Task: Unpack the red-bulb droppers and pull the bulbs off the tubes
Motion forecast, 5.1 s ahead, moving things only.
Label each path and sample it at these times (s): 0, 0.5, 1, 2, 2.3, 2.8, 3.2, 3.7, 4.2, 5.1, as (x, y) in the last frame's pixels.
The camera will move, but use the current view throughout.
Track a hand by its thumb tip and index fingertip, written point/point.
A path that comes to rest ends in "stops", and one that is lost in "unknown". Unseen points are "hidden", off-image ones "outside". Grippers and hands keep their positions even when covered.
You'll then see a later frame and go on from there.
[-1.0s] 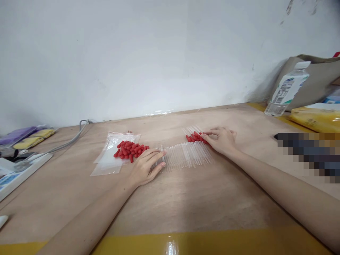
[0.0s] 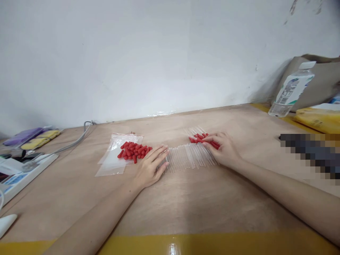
red rubber bulb: (208, 140) (192, 161) (190, 167) (221, 136) (228, 133) (218, 136) (217, 141) hidden hidden hidden
clear dropper tube: (195, 138) (181, 163) (182, 167) (163, 151) (167, 147) (164, 150) hidden hidden hidden hidden
left hand: (167, 163)/(172, 151) (176, 166)/(181, 161) (177, 169)/(181, 170) (159, 157)/(163, 155) (162, 154)/(167, 149) (161, 156)/(164, 161) (166, 160)/(168, 159) (168, 167)/(168, 157) (169, 173)/(172, 156) (166, 162)/(171, 149)
right hand: (204, 142)/(203, 141) (196, 163)/(193, 159) (189, 167)/(187, 166) (217, 140)/(213, 136) (221, 134)/(224, 131) (219, 137)/(222, 134) (219, 137)/(220, 137) (221, 134)/(218, 134) (207, 133)/(214, 136) (200, 146)/(197, 145)

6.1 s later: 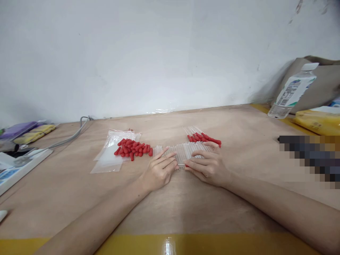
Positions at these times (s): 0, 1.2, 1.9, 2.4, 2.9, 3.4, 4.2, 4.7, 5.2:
red rubber bulb: (188, 166) (215, 134) (216, 141) hidden hidden hidden hidden hidden hidden
clear dropper tube: (180, 165) (165, 157) hidden hidden hidden hidden hidden hidden hidden
red rubber bulb: hidden hidden hidden hidden (205, 132) (191, 155) (183, 165) (185, 167) (199, 153)
clear dropper tube: hidden hidden hidden hidden (197, 128) (177, 155) (178, 165) (179, 167) (169, 157)
left hand: (176, 167)/(180, 166) (166, 160)/(169, 158) (166, 160)/(169, 155) (166, 160)/(170, 154) (165, 159)/(169, 153) (169, 159)/(174, 150) (177, 166)/(181, 164) (178, 168)/(179, 167) (166, 161)/(170, 159)
right hand: (188, 165)/(185, 166) (217, 135)/(222, 130) (217, 136)/(218, 137) (207, 134)/(210, 137) (206, 129)/(209, 135) (197, 156)/(197, 156) (184, 166)/(182, 165) (187, 169)/(181, 166) (204, 158)/(196, 155)

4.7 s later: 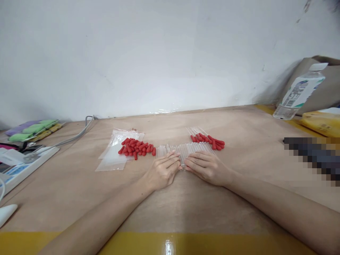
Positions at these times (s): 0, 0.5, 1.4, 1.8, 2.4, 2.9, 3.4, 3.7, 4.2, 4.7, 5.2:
red rubber bulb: (188, 166) (201, 153) (218, 138) (218, 139) hidden hidden hidden hidden hidden hidden hidden
clear dropper tube: (182, 166) (172, 156) (172, 154) hidden hidden hidden hidden hidden hidden hidden hidden
red rubber bulb: hidden hidden hidden hidden hidden (203, 133) (196, 155) (192, 158) (189, 165) (192, 166) (225, 131)
clear dropper tube: hidden hidden hidden hidden hidden (195, 129) (183, 154) (182, 159) (183, 164) (183, 164) (173, 143)
left hand: (180, 167)/(182, 166) (170, 160)/(173, 159) (173, 158)/(176, 157) (180, 172)/(181, 156) (174, 170)/(180, 157) (169, 159)/(174, 150) (173, 157)/(179, 149) (180, 163)/(184, 159) (180, 165)/(184, 166) (178, 165)/(182, 165) (164, 150)/(171, 142)
right hand: (189, 168)/(184, 166) (207, 158)/(200, 155) (220, 137)/(220, 137) (221, 133)/(219, 136) (206, 134)/(207, 134) (203, 131)/(205, 135) (201, 153)/(201, 154) (194, 160)/(192, 157) (190, 165)/(187, 164) (194, 164)/(190, 163) (222, 133)/(220, 129)

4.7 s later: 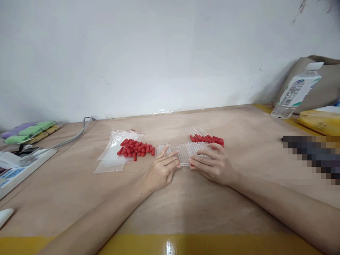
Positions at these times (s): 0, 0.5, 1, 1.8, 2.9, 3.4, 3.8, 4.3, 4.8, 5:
red rubber bulb: (192, 166) (224, 130) (217, 136) (216, 136) hidden hidden hidden hidden hidden hidden
clear dropper tube: (183, 164) (172, 144) (174, 153) hidden hidden hidden hidden hidden hidden hidden
red rubber bulb: hidden hidden hidden hidden hidden (205, 137) (194, 160) (189, 164) stops
clear dropper tube: hidden hidden hidden hidden hidden (193, 131) (184, 160) (183, 164) stops
left hand: (177, 165)/(182, 165) (164, 150)/(171, 143) (175, 158)/(180, 151) (179, 166)/(182, 154) (181, 184)/(187, 174) (177, 176)/(183, 167) (181, 162)/(184, 156) (182, 166)/(185, 163) (181, 168)/(184, 167) (180, 169)/(183, 167)
right hand: (194, 164)/(190, 163) (221, 132)/(220, 129) (220, 135)/(219, 134) (218, 133)/(216, 134) (195, 136)/(201, 140) (203, 137)/(203, 136) (196, 159)/(192, 158) (190, 166)/(187, 163) (193, 167)/(188, 163) (194, 167)/(190, 164)

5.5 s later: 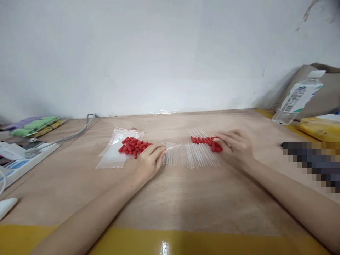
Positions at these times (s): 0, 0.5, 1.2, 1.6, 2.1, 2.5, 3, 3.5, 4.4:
red rubber bulb: (217, 139) (224, 133) (217, 138) hidden hidden hidden hidden hidden hidden
red rubber bulb: hidden hidden hidden hidden hidden (213, 132) (194, 164) (195, 164) (218, 135)
clear dropper tube: hidden hidden hidden hidden hidden (202, 127) (187, 164) (186, 163) (175, 148)
left hand: (166, 153)/(169, 151) (170, 152)/(176, 150) (181, 166)/(182, 156) (182, 168)/(181, 157) (181, 168)/(181, 158) (178, 162)/(180, 150) (184, 166)/(186, 162) (182, 165)/(183, 164) (172, 154)/(178, 146)
right hand: (216, 141)/(212, 138) (225, 134)/(225, 132) (221, 136)/(222, 135) (212, 132)/(213, 133) unknown

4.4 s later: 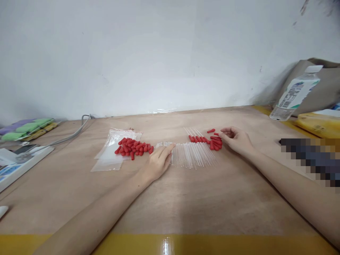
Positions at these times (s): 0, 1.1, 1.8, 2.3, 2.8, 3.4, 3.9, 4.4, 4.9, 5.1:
red rubber bulb: (211, 131) (212, 130) (216, 136) hidden hidden hidden hidden hidden hidden hidden
red rubber bulb: hidden hidden hidden hidden (205, 135) (196, 150) (189, 163) (190, 165) (195, 161) (216, 139)
clear dropper tube: hidden hidden hidden hidden (199, 127) (185, 147) (183, 163) (183, 164) (182, 162) (172, 152)
left hand: (170, 154)/(176, 146) (181, 168)/(180, 155) (180, 165)/(179, 156) (180, 166)/(178, 157) (180, 167)/(179, 157) (177, 160)/(180, 146) (181, 164)/(183, 162) (180, 166)/(182, 164) (173, 164)/(176, 162) (163, 156)/(167, 154)
right hand: (219, 133)/(220, 132) (213, 131)/(215, 132) (217, 129)/(218, 133) (204, 134)/(207, 137) (201, 131)/(204, 133) (196, 152)/(192, 150) (190, 164)/(187, 163) (192, 166)/(186, 163) (203, 163)/(194, 161) (216, 141)/(213, 136)

